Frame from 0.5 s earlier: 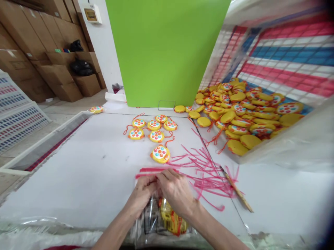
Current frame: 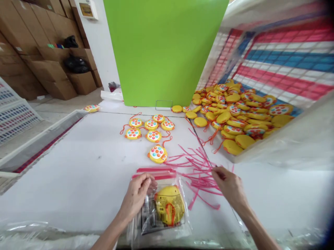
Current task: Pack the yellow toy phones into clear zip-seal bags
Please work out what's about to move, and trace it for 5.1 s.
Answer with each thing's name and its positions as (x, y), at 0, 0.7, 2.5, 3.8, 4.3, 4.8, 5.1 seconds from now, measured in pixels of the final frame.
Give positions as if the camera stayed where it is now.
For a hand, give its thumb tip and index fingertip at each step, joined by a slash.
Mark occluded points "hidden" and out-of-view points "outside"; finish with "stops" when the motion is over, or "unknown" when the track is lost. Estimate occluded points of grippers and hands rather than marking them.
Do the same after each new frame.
yellow toy phone: (158, 153) (158, 153) (165, 152) hidden hidden (162, 189) (162, 204)
clear plastic bag: hidden hidden hidden hidden hidden (162, 197) (159, 209)
right hand: (213, 172)/(211, 173) (182, 179)/(179, 177) (164, 151)/(167, 148) unknown

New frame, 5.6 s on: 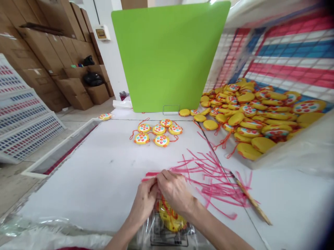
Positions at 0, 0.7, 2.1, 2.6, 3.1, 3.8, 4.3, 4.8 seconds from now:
yellow toy phone: (172, 215) (173, 204) hidden (69, 129) hidden hidden hidden hidden
clear plastic bag: (166, 218) (169, 208) hidden (72, 130) hidden hidden hidden hidden
right hand: (162, 182)/(159, 184) (246, 203)/(247, 205) (187, 201)/(180, 188) (176, 203)/(172, 185) (246, 217)/(242, 217) (220, 188)/(213, 184) (191, 163)/(188, 164) (189, 168)/(185, 165)

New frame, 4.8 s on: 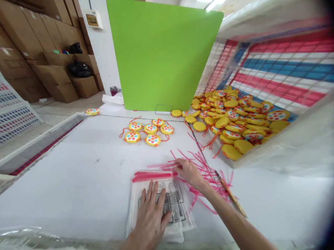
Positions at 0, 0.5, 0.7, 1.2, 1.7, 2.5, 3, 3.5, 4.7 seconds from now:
yellow toy phone: (153, 140) (153, 140) (153, 140) (153, 140) (153, 140) (153, 140) (152, 139) (164, 169) (166, 176)
clear plastic bag: (172, 199) (173, 200) (171, 196) (167, 199) (160, 207) (161, 208) (159, 195) (160, 205) (156, 206)
left hand: (166, 211)/(166, 190) (168, 213)/(167, 191) (167, 212)/(166, 191) (139, 191)/(144, 177) (148, 201)/(153, 198) (154, 190)/(158, 195) (155, 196)/(160, 185) (152, 197)/(158, 185) (141, 182)/(143, 182)
right hand: (179, 167)/(175, 165) (179, 164)/(177, 166) (185, 159)/(184, 160) (198, 161)/(199, 166) (172, 184)/(173, 190) (179, 197)/(176, 186) (154, 146)/(148, 134) (167, 174)/(164, 161) (172, 174)/(169, 165)

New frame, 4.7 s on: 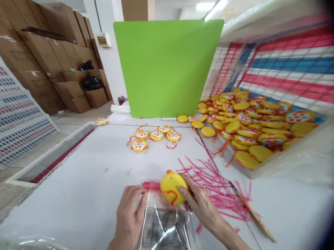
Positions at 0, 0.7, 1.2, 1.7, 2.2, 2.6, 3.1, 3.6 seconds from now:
yellow toy phone: (174, 188) (172, 231) (171, 235) (171, 234) (172, 236) (176, 231) (175, 229) (173, 228)
clear plastic bag: (165, 222) (168, 225) (167, 229) (167, 227) (168, 228) (171, 225) (170, 227) (168, 229)
left hand: (148, 194)/(150, 194) (159, 187)/(162, 192) (160, 194)/(165, 193) (159, 193)/(161, 194) (157, 194)/(159, 198) (161, 193)/(159, 196) (158, 195)/(157, 197) (151, 195)/(150, 197)
right hand: (180, 186)/(177, 175) (170, 192)/(168, 198) (162, 189)/(161, 193) (183, 194)/(181, 195) (201, 186)/(197, 188) (251, 207)/(249, 209) (190, 199)/(188, 198) (188, 200)/(187, 201)

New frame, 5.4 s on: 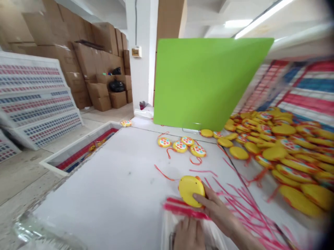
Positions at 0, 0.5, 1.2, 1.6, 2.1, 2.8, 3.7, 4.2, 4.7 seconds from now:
yellow toy phone: (192, 190) (219, 224) outside (209, 213) (208, 222) outside outside outside outside
clear plastic bag: (190, 229) outside outside outside outside outside outside outside outside
left hand: (194, 228)/(198, 221) (194, 231)/(197, 222) (190, 230)/(196, 221) (202, 238)/(204, 242) (182, 217)/(182, 215) (195, 216)/(195, 219) (195, 218)/(194, 224) (199, 219)/(198, 225) (193, 217)/(191, 215)
right hand: (195, 192)/(192, 177) (226, 227)/(216, 203) outside/(220, 231) (220, 226)/(212, 198) (220, 228)/(209, 204) (201, 226)/(202, 230) (271, 228)/(265, 228) (262, 240)/(250, 234) (227, 229)/(227, 229)

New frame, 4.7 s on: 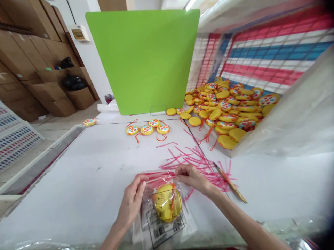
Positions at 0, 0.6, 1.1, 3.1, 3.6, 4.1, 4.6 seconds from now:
yellow toy phone: (168, 202) (167, 205) (98, 140) (83, 125) stops
yellow toy phone: (163, 128) (163, 128) (163, 128) (159, 142) (167, 177) (167, 181) (162, 178)
clear plastic bag: (163, 209) (165, 213) (93, 139) (85, 125) stops
clear plastic bag: hidden hidden (161, 206) (161, 206) (162, 213) (165, 212) (161, 205)
left hand: (148, 181)/(150, 180) (144, 187)/(143, 191) (80, 141)/(80, 133) (156, 189)/(161, 189) (156, 192)/(155, 180) (159, 192)/(165, 189) (154, 189)/(157, 191)
right hand: (177, 179)/(177, 179) (179, 180)/(174, 183) (182, 245)/(168, 204) (162, 145)/(162, 141) (174, 184)/(169, 171) (175, 177)/(169, 173) (174, 184)/(167, 172)

